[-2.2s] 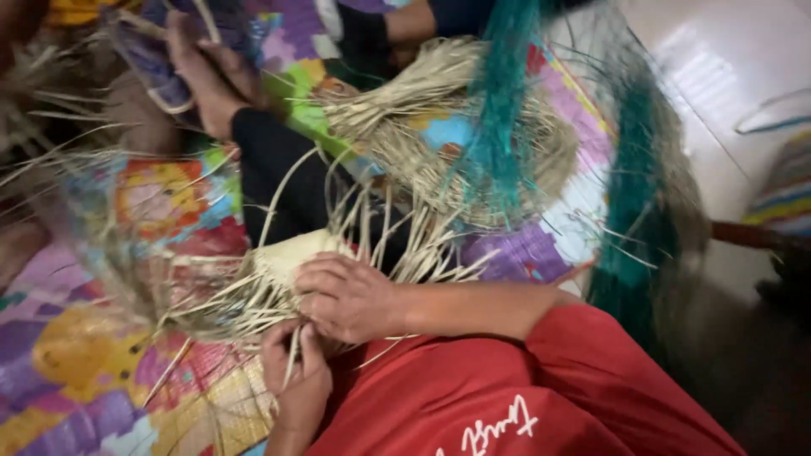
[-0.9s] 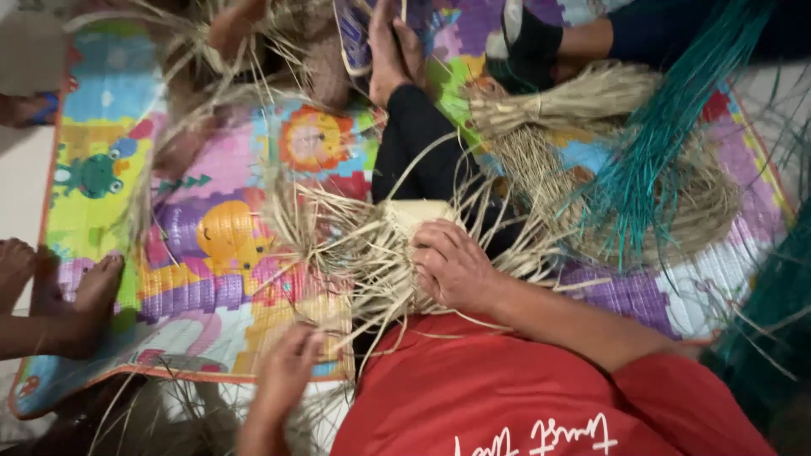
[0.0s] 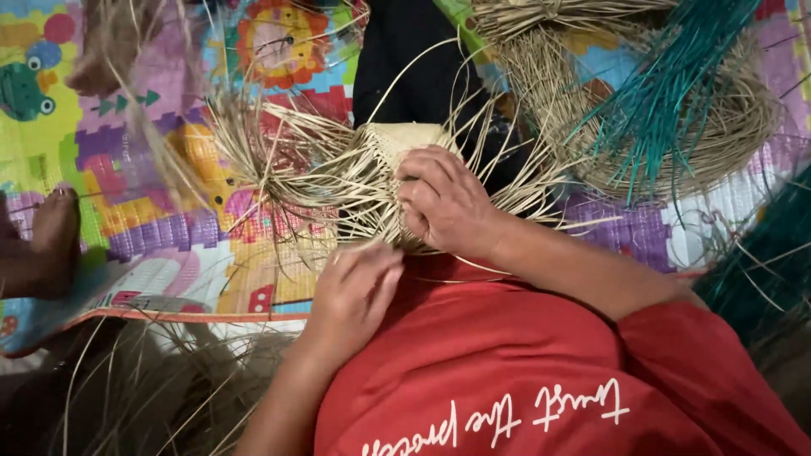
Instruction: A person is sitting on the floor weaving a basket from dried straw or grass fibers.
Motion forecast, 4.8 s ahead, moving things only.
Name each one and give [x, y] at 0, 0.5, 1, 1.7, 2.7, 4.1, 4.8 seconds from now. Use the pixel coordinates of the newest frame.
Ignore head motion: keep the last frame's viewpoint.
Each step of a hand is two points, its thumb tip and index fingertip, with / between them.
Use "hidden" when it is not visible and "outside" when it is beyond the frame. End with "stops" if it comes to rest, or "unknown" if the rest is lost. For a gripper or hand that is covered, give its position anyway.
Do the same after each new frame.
left hand: [400, 266]/[401, 255] [398, 218]/[382, 206] [399, 217]/[383, 211] [405, 219]/[388, 222] [403, 224]/[387, 208] [407, 219]/[394, 214] [405, 222]/[394, 215]
right hand: [403, 202]/[402, 192] [413, 203]/[403, 190] [417, 190]/[400, 189] [397, 214]/[397, 206] [358, 189]/[367, 184] [417, 202]/[404, 209] [426, 228]/[413, 225]

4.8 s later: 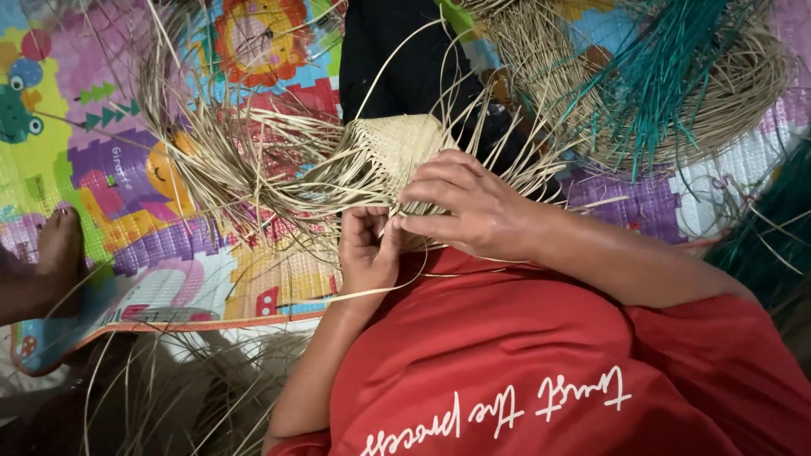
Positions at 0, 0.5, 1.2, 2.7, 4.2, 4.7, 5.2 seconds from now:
right hand: [417, 224]/[403, 222] [386, 213]/[375, 208] [401, 203]/[397, 194] [434, 247]/[432, 252] [384, 205]/[388, 205] [412, 205]/[395, 208] [410, 204]/[395, 211]

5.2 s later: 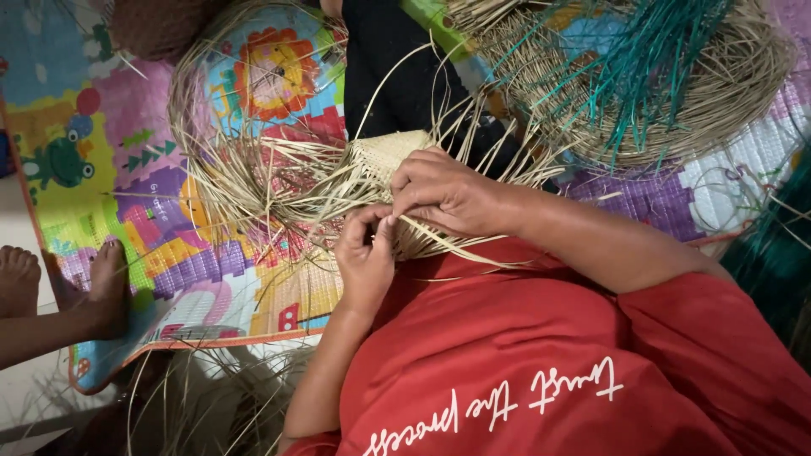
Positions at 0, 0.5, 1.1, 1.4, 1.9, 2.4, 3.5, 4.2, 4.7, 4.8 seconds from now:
partly woven straw basket: [397, 176] [398, 179] [405, 185] [403, 187] [398, 186] [399, 181] [394, 180] [397, 189] [391, 193] [391, 194]
left hand: [393, 214]/[391, 212] [389, 219]/[390, 212] [392, 217]/[384, 211] [392, 217]/[384, 213] [387, 219]/[384, 218] [370, 231]/[363, 204] [253, 298]/[236, 283] [359, 288]/[332, 274] stops
right hand: [402, 212]/[389, 219] [393, 212]/[398, 202] [557, 66]/[551, 66] [621, 51]/[624, 64] [408, 249]/[383, 210] [401, 250]/[379, 200] [397, 248]/[377, 200] [402, 262]/[380, 218] [395, 264]/[372, 220] [395, 264]/[373, 220]

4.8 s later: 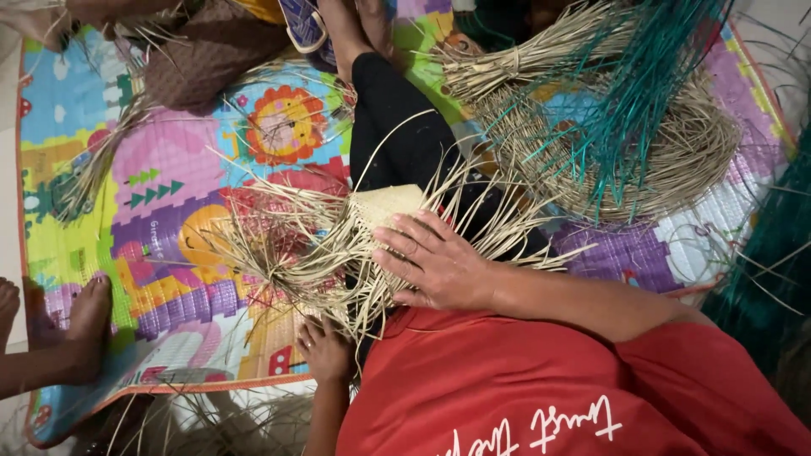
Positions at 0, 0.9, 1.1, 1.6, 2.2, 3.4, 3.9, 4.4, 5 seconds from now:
left hand: [348, 328]/[320, 313] [347, 326]/[319, 313] [345, 325]/[317, 313] [259, 339]/[275, 342] [379, 249]/[372, 252] [390, 266]/[387, 257] [387, 263]/[388, 253] [388, 260]/[382, 252] [386, 261]/[376, 254]
right hand: [391, 295]/[374, 252] [392, 294]/[374, 251] [391, 294]/[374, 250] [390, 289]/[375, 242] [391, 283]/[378, 227] [390, 271]/[396, 263] [395, 266]/[382, 259] [394, 258]/[382, 246] [383, 242]/[372, 238]

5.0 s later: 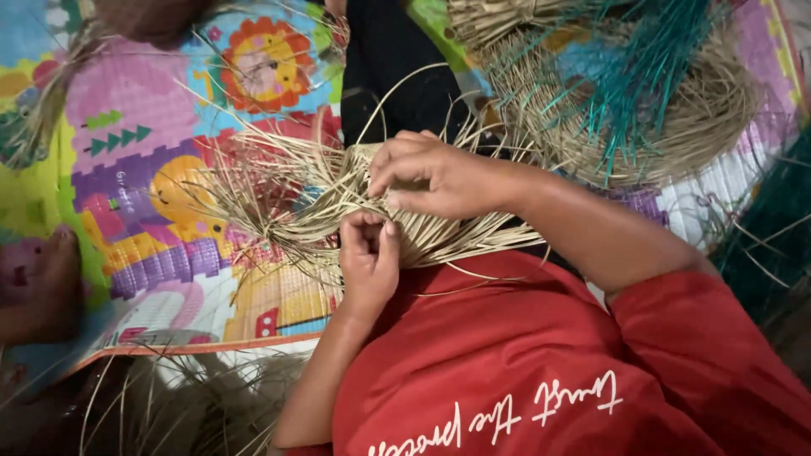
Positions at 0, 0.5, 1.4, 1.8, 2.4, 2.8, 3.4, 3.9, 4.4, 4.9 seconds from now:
partly woven straw basket: [390, 187] [398, 182] [402, 179] [409, 178] [406, 181] [410, 183] [411, 190] [404, 189] [403, 181] [403, 188]
left hand: [390, 226]/[379, 217] [396, 226]/[388, 221] [393, 229]/[376, 220] [393, 226]/[376, 219] [391, 223]/[378, 213] [383, 218]/[392, 218] [401, 227]/[402, 219] [398, 230]/[396, 222] [385, 209]/[370, 207] [381, 203]/[374, 207]
right hand: [392, 205]/[380, 200] [394, 214]/[392, 209] [387, 216]/[392, 209] [379, 212]/[386, 203] [401, 212]/[403, 206] [418, 234]/[411, 225] [418, 232]/[404, 231] [415, 220]/[416, 215] [410, 202]/[418, 201] [564, 97]/[570, 86]

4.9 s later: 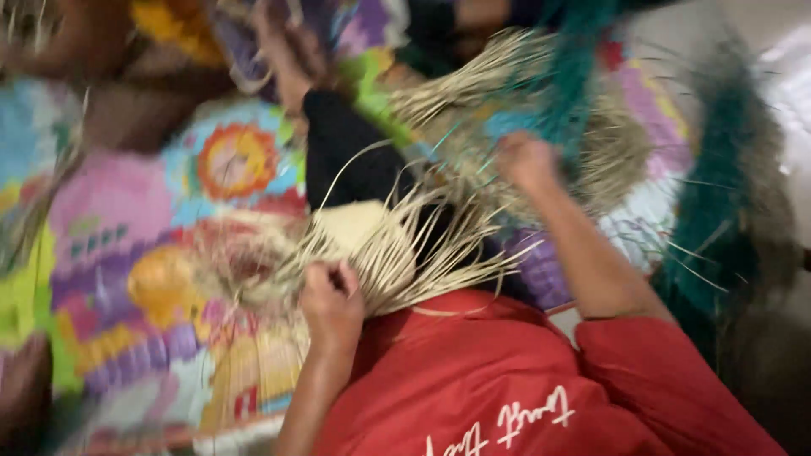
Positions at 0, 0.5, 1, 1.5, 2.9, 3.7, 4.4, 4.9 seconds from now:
partly woven straw basket: [364, 247] [355, 238] [354, 235] [357, 241] [359, 237] [352, 231] [360, 236] [369, 237]
left hand: [345, 262]/[340, 266] [344, 262]/[337, 267] [354, 266]/[338, 261] [354, 263]/[342, 261] [360, 264]/[355, 258] [352, 248]/[346, 248] [361, 226]/[354, 229] [360, 227]/[352, 229]
right hand: [499, 158]/[502, 149] [370, 278]/[351, 253] [369, 276]/[351, 249] [371, 273]/[352, 248] [345, 262]/[351, 259] [351, 250]/[343, 239] [338, 232]/[347, 230] [320, 212]/[318, 207]

